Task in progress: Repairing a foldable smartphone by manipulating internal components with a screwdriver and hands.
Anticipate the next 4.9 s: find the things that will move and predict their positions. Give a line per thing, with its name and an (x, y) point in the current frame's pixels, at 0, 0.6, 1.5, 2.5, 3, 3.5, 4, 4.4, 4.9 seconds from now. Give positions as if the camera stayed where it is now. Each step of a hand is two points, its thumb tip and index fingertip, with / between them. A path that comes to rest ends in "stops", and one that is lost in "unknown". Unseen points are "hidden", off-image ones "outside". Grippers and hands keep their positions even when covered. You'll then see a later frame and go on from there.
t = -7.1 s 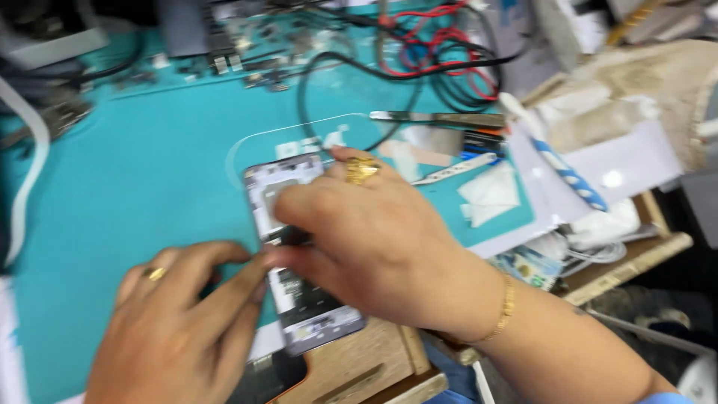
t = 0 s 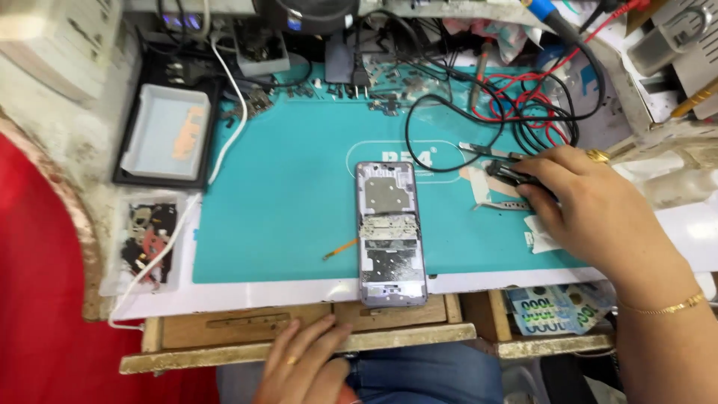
purple foldable phone chassis: (390, 233) (390, 233) (405, 227) (419, 226) (433, 203) (423, 181) (420, 188) (412, 169) (409, 173)
pink vape with black mouthpiece: (348, 396) hidden hidden (379, 245) (349, 211) (354, 230) (339, 216) (372, 238) (347, 238)
wide wooden drawer: (301, 337) (311, 349) (424, 284) stops
left hand: (350, 377)/(341, 385) (363, 370)/(362, 353) unknown
right hand: (525, 189)/(520, 165) (436, 155)/(428, 139) (424, 183)/(418, 153) (453, 148)/(428, 147) (488, 124)/(472, 120) (496, 122)/(469, 109) (472, 134)/(453, 139) (499, 124)/(479, 117) (490, 128)/(470, 123)

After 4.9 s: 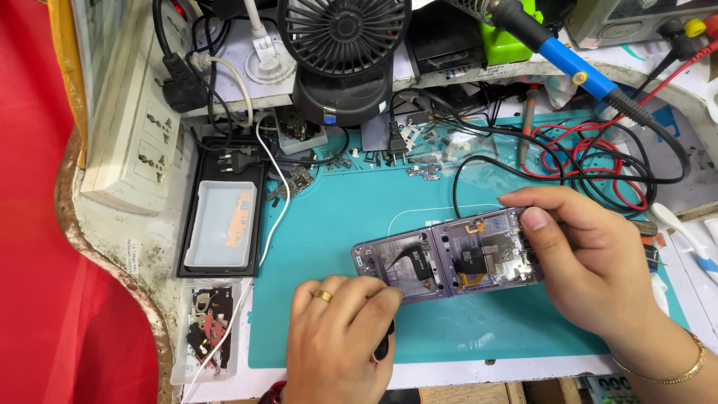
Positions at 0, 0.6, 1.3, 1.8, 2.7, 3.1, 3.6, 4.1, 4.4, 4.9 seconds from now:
pink vape with black mouthpiece: (383, 342) (395, 322) hidden hidden hidden hidden (393, 322) (399, 326) (401, 325) (406, 360)
left hand: (370, 320)/(395, 302) (411, 306)/(432, 289) (438, 320)/(441, 318) (421, 317)/(431, 305) (413, 313)/(434, 283) (414, 312)/(430, 288) (406, 301)/(424, 300) (396, 304)/(432, 296) (409, 306)/(431, 299) (411, 321)/(431, 301)

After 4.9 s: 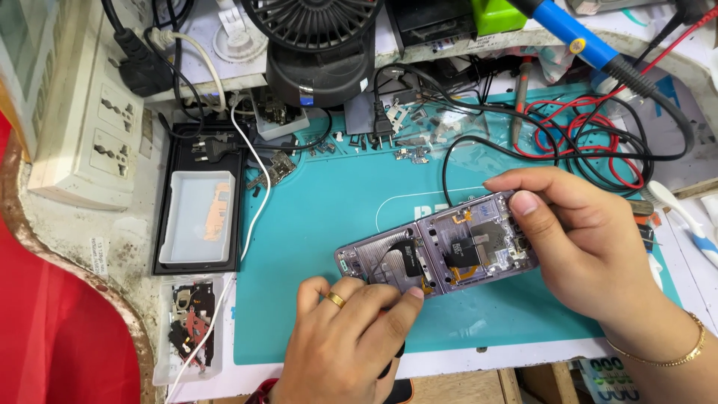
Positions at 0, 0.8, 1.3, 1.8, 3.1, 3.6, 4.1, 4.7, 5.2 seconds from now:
purple foldable phone chassis: (432, 252) (430, 252) (430, 251) (431, 252) (397, 272) stops
pink vape with black mouthpiece: (393, 357) (389, 323) (390, 322) hidden hidden hidden hidden hidden hidden
left hand: (397, 316)/(418, 294) (392, 302)/(421, 291) (394, 303)/(424, 291) (413, 314)/(424, 308) unknown
right hand: (519, 197)/(493, 191) (518, 199)/(491, 191) (518, 197)/(491, 191) (520, 195)/(494, 189) (477, 314)/(452, 305) unknown

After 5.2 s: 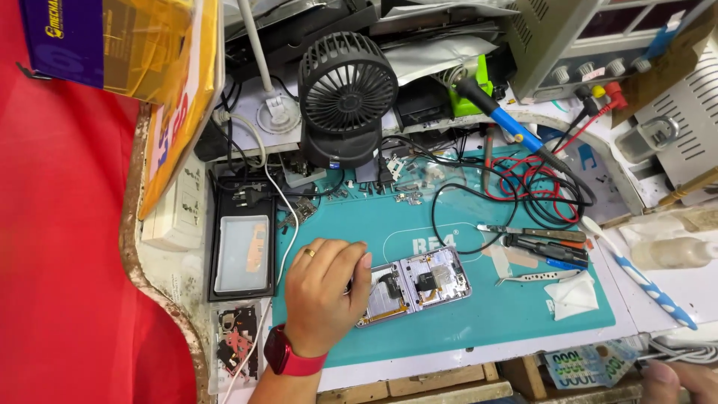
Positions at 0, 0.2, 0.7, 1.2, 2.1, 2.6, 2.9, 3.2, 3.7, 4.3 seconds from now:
black precision screwdriver: (544, 249) (544, 249) (544, 249) (544, 249) (536, 254) (515, 248) (466, 226) (495, 223) (466, 256) (463, 256)
left hand: (365, 255)/(364, 252) (369, 254)/(369, 253) (355, 252)/(357, 253) (351, 249)/(343, 233) (412, 323)/(388, 269) (414, 339)/(397, 267) (371, 260)/(360, 254) (366, 254)/(360, 253) (410, 342)/(392, 282) (404, 328)/(390, 279)
right hand: (658, 362)/(651, 365) (633, 331)/(616, 338) (513, 226)/(512, 219) (526, 293)/(520, 271) (548, 262)/(544, 245) (523, 263)/(521, 247) (476, 238)/(472, 226) (484, 237)/(506, 205) (454, 268)/(465, 238) (451, 265)/(462, 241)

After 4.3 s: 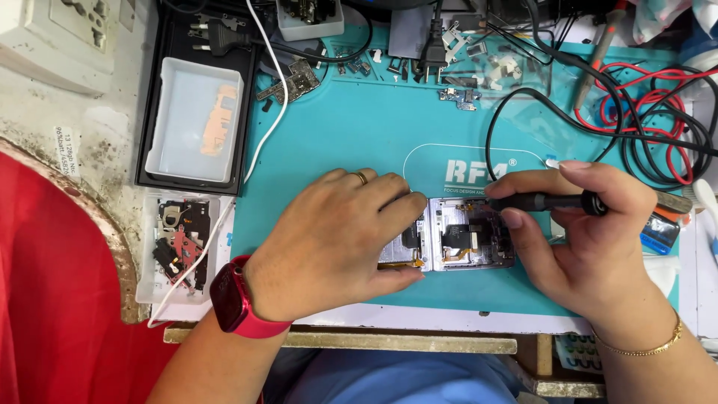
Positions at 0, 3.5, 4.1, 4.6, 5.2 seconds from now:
black precision screwdriver: (541, 202) (535, 208) (564, 191) (574, 182) (583, 184)
pink vape with black mouthpiece: hidden hidden (364, 396) outside (171, 326)
wide wooden drawer: (340, 339) (340, 339) (339, 350) (347, 360) (347, 360)
left hand: (417, 281)/(415, 212) outside (386, 392)/(363, 371) outside/(311, 377) (160, 342)/(132, 304)
right hand: (517, 212)/(568, 180) (507, 222)/(561, 191) (518, 198)/(614, 138) (529, 187)/(544, 268) (538, 191)/(650, 121)

